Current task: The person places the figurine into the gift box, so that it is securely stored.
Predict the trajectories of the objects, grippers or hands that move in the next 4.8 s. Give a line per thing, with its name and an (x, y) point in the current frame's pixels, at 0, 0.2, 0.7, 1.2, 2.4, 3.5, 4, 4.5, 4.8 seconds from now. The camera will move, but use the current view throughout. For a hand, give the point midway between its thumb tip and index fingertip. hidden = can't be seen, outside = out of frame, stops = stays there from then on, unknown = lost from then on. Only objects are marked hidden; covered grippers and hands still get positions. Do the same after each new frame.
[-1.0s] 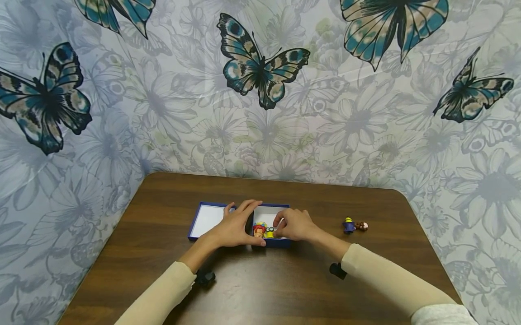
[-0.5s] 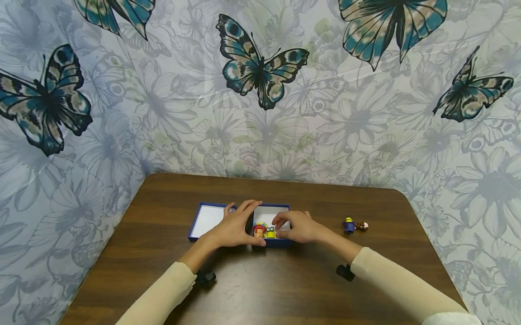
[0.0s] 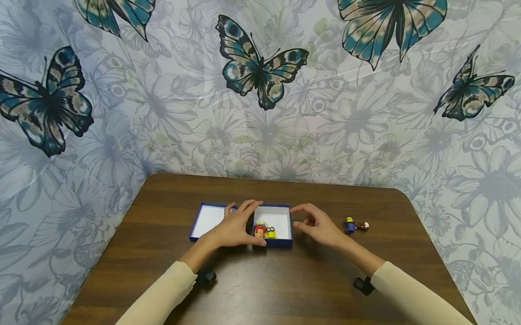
yellow and blue minion figurine: (349, 226) (349, 226) (350, 225) (351, 224) (351, 225) (345, 215) (341, 216) (341, 213) (339, 211)
right hand: (286, 218) (297, 218) (322, 217) (336, 221) (339, 224) (335, 213) stops

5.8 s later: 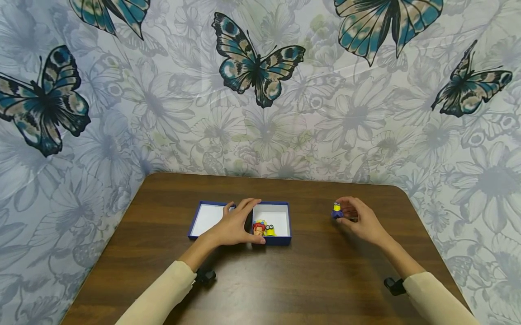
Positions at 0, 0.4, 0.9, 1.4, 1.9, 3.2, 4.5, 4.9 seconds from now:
yellow and blue minion figurine: (337, 210) (336, 211) (336, 211) (337, 213) (334, 214) (326, 217) (312, 216) (306, 220)
right hand: (330, 211) (329, 211) (329, 211) (329, 213) (327, 215) (320, 218) (307, 217) (300, 221)

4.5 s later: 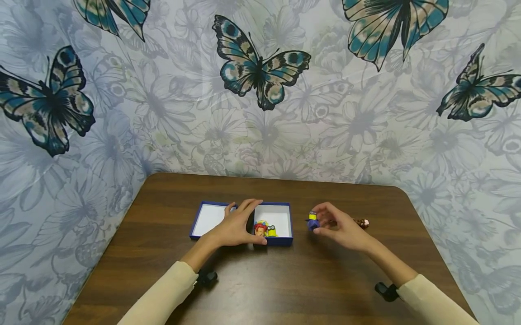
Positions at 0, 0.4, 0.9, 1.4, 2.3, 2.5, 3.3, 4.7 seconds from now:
yellow and blue minion figurine: (313, 220) (306, 224) (306, 228) (297, 229) (290, 228) (289, 228) (287, 230) (288, 234)
right hand: (307, 221) (300, 225) (299, 228) (291, 229) (284, 229) (283, 229) (282, 229) (281, 232)

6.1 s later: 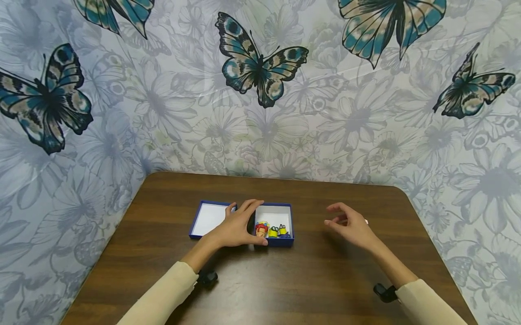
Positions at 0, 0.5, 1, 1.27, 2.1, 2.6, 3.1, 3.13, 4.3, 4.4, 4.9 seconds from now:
brown monkey figurine: (366, 221) (366, 221) (359, 222) (360, 222) (361, 230) (359, 230) (359, 227) (359, 227) (359, 223) (358, 223) (351, 221)
right hand: (320, 216) (343, 220) (354, 222) (353, 220) (354, 230) (348, 230) (350, 228) (350, 227) (351, 222) (349, 222) (343, 220)

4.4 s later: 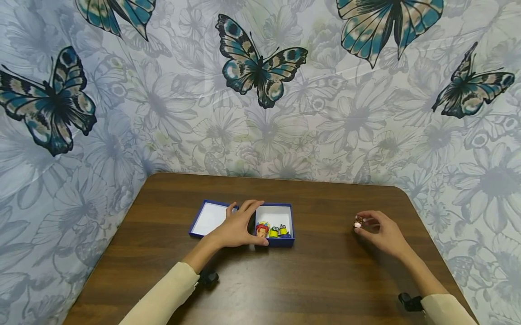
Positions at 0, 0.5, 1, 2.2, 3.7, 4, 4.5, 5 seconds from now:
brown monkey figurine: (358, 222) (351, 220) (348, 219) (334, 218) (310, 211) (304, 211) (297, 209) (290, 211)
right hand: (350, 222) (344, 220) (341, 219) (325, 219) (302, 212) (297, 213) (289, 211) (282, 212)

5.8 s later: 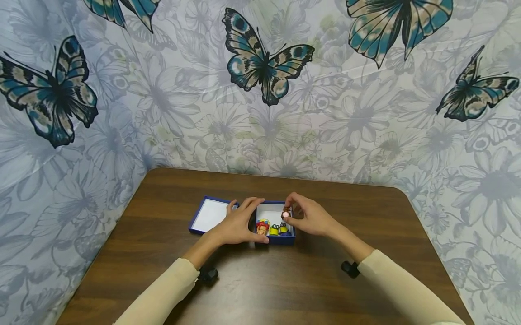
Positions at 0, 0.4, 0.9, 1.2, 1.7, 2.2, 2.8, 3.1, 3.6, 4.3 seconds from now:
brown monkey figurine: (287, 212) (283, 213) (278, 213) (276, 217) stops
left hand: (260, 218) (260, 218) (260, 218) (260, 218) (260, 218) (260, 218) (260, 218) (259, 218) (229, 218) (205, 216)
right hand: (278, 213) (275, 212) (271, 214) (269, 217) (269, 217) (272, 215) (286, 215) (284, 214) (263, 214) (217, 216)

